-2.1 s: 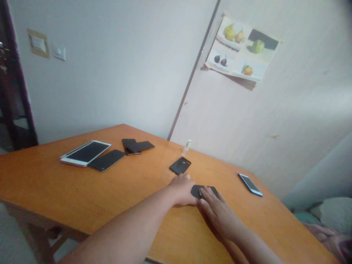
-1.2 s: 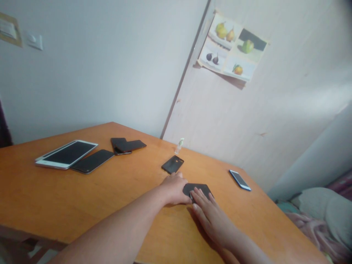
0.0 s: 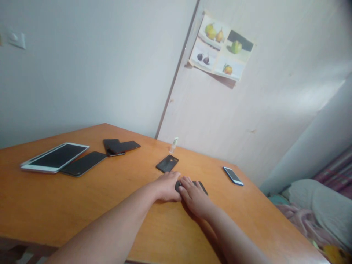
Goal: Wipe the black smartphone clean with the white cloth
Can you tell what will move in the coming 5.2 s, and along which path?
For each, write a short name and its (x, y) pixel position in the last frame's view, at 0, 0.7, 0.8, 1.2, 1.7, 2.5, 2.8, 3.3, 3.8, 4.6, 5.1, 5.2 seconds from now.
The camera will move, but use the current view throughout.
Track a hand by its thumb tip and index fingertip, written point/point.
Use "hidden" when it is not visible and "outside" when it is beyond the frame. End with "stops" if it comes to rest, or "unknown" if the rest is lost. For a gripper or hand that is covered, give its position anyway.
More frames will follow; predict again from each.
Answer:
small white cloth: (184, 194) (181, 192) (180, 190) (180, 192) (179, 191) (181, 198) (195, 194) (189, 184) (195, 181) (193, 178) (194, 181) (191, 186)
left hand: (180, 198)/(181, 182) (182, 200)/(180, 177) (183, 200)/(180, 176) (182, 201)/(180, 172) (181, 200)/(179, 170) (176, 198)/(179, 187) stops
right hand: (181, 189)/(180, 181) (183, 198)/(179, 189) (182, 194)/(178, 187) (183, 195)/(178, 189) (181, 191)/(176, 186) (187, 207)/(181, 194) (195, 201)/(194, 192) (187, 190)/(185, 189) (194, 186)/(192, 181) (194, 179)/(191, 174) (196, 185)/(192, 184) (195, 187)/(191, 190)

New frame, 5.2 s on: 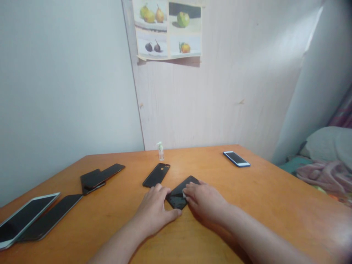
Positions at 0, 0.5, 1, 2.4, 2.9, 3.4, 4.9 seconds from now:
small white cloth: (184, 194) (191, 191) (196, 186) hidden hidden hidden hidden
right hand: (188, 195)/(186, 198) (197, 187)/(194, 189) (198, 184)/(197, 185) (185, 197)/(183, 197) (186, 192)/(181, 185) (187, 187)/(184, 179) (192, 192)/(188, 189)

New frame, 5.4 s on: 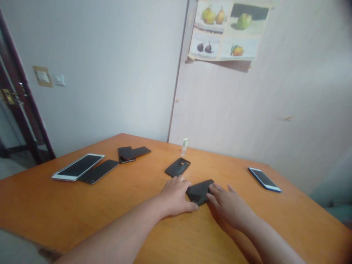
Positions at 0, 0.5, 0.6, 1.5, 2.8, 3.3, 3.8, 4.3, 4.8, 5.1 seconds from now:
black smartphone: (201, 192) (202, 191) (202, 191) (204, 184) (208, 184) (206, 184) (208, 184) (208, 184) (206, 184) (205, 183)
small white cloth: (210, 190) (217, 190) (217, 189) (220, 180) hidden (211, 178) (203, 180) (200, 181) (219, 173) (217, 183)
left hand: (198, 210)/(192, 191) (198, 209)/(192, 190) (199, 206)/(191, 188) (193, 194)/(196, 176) (198, 188)/(201, 186) (198, 188)/(200, 185) (199, 189)/(202, 187) (199, 189)/(201, 187) (197, 188)/(198, 187) (195, 187)/(196, 185)
right hand: (209, 196)/(207, 191) (219, 193)/(218, 197) (221, 192)/(219, 197) (223, 176)/(220, 176) (208, 181)/(200, 179) (212, 179)/(206, 175) (207, 184)/(199, 175) (206, 186)/(198, 175) (221, 175)/(215, 170) (220, 182)/(216, 182)

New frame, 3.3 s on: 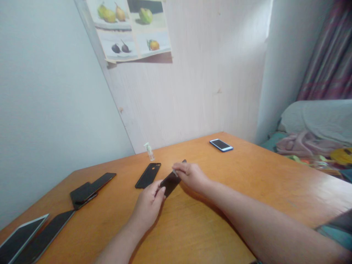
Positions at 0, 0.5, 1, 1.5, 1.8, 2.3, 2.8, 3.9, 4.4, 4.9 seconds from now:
small white cloth: (175, 172) (166, 179) (165, 181) (184, 162) (187, 171) (187, 165) (187, 170) (187, 173) (186, 169) (186, 172)
right hand: (177, 172)/(170, 171) (171, 181)/(162, 176) (170, 183)/(162, 176) (186, 164)/(181, 161) (188, 169)/(186, 171) (189, 166)/(184, 167) (189, 169)/(188, 173) stops

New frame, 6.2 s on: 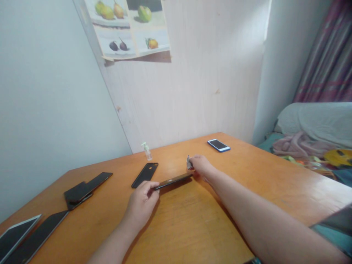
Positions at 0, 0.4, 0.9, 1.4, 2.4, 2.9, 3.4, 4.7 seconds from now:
black smartphone: (174, 181) (175, 185) (177, 186) (171, 190) (171, 190) (176, 186) (172, 186) (170, 188)
small white cloth: (189, 163) (184, 169) (182, 170) (167, 182) (166, 186) (175, 175) (182, 172) (171, 178)
left hand: (158, 190)/(161, 186) (161, 196)/(163, 190) (165, 198)/(165, 194) (162, 188)/(161, 178) (166, 189)/(165, 186) (165, 194)/(163, 181) (167, 200)/(162, 183) (167, 203)/(161, 185)
right hand: (189, 161)/(189, 165) (186, 166)/(187, 169) (186, 166)/(187, 170) (170, 176)/(171, 178) (163, 179)/(169, 179) (173, 169)/(177, 168) (181, 169)/(182, 170) (174, 183)/(171, 179)

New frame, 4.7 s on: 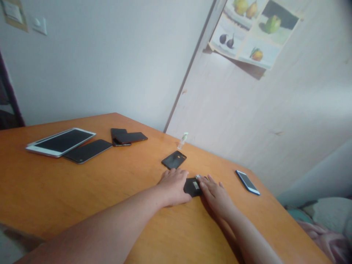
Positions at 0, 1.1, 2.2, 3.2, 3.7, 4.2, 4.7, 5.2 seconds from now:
small white cloth: (198, 178) (204, 182) (198, 192) (194, 181) (193, 184) (191, 189) (192, 190) (200, 180)
left hand: (190, 197)/(189, 178) (191, 199)/(189, 176) (192, 198)/(188, 181) (190, 197)/(188, 181) (190, 194)/(188, 177) (192, 197)/(189, 174) stops
right hand: (201, 185)/(196, 178) (205, 192)/(201, 183) (201, 193)/(200, 195) (198, 188)/(193, 182) (190, 191)/(185, 178) (198, 198)/(189, 190) (199, 198)/(189, 191) (201, 186)/(198, 178)

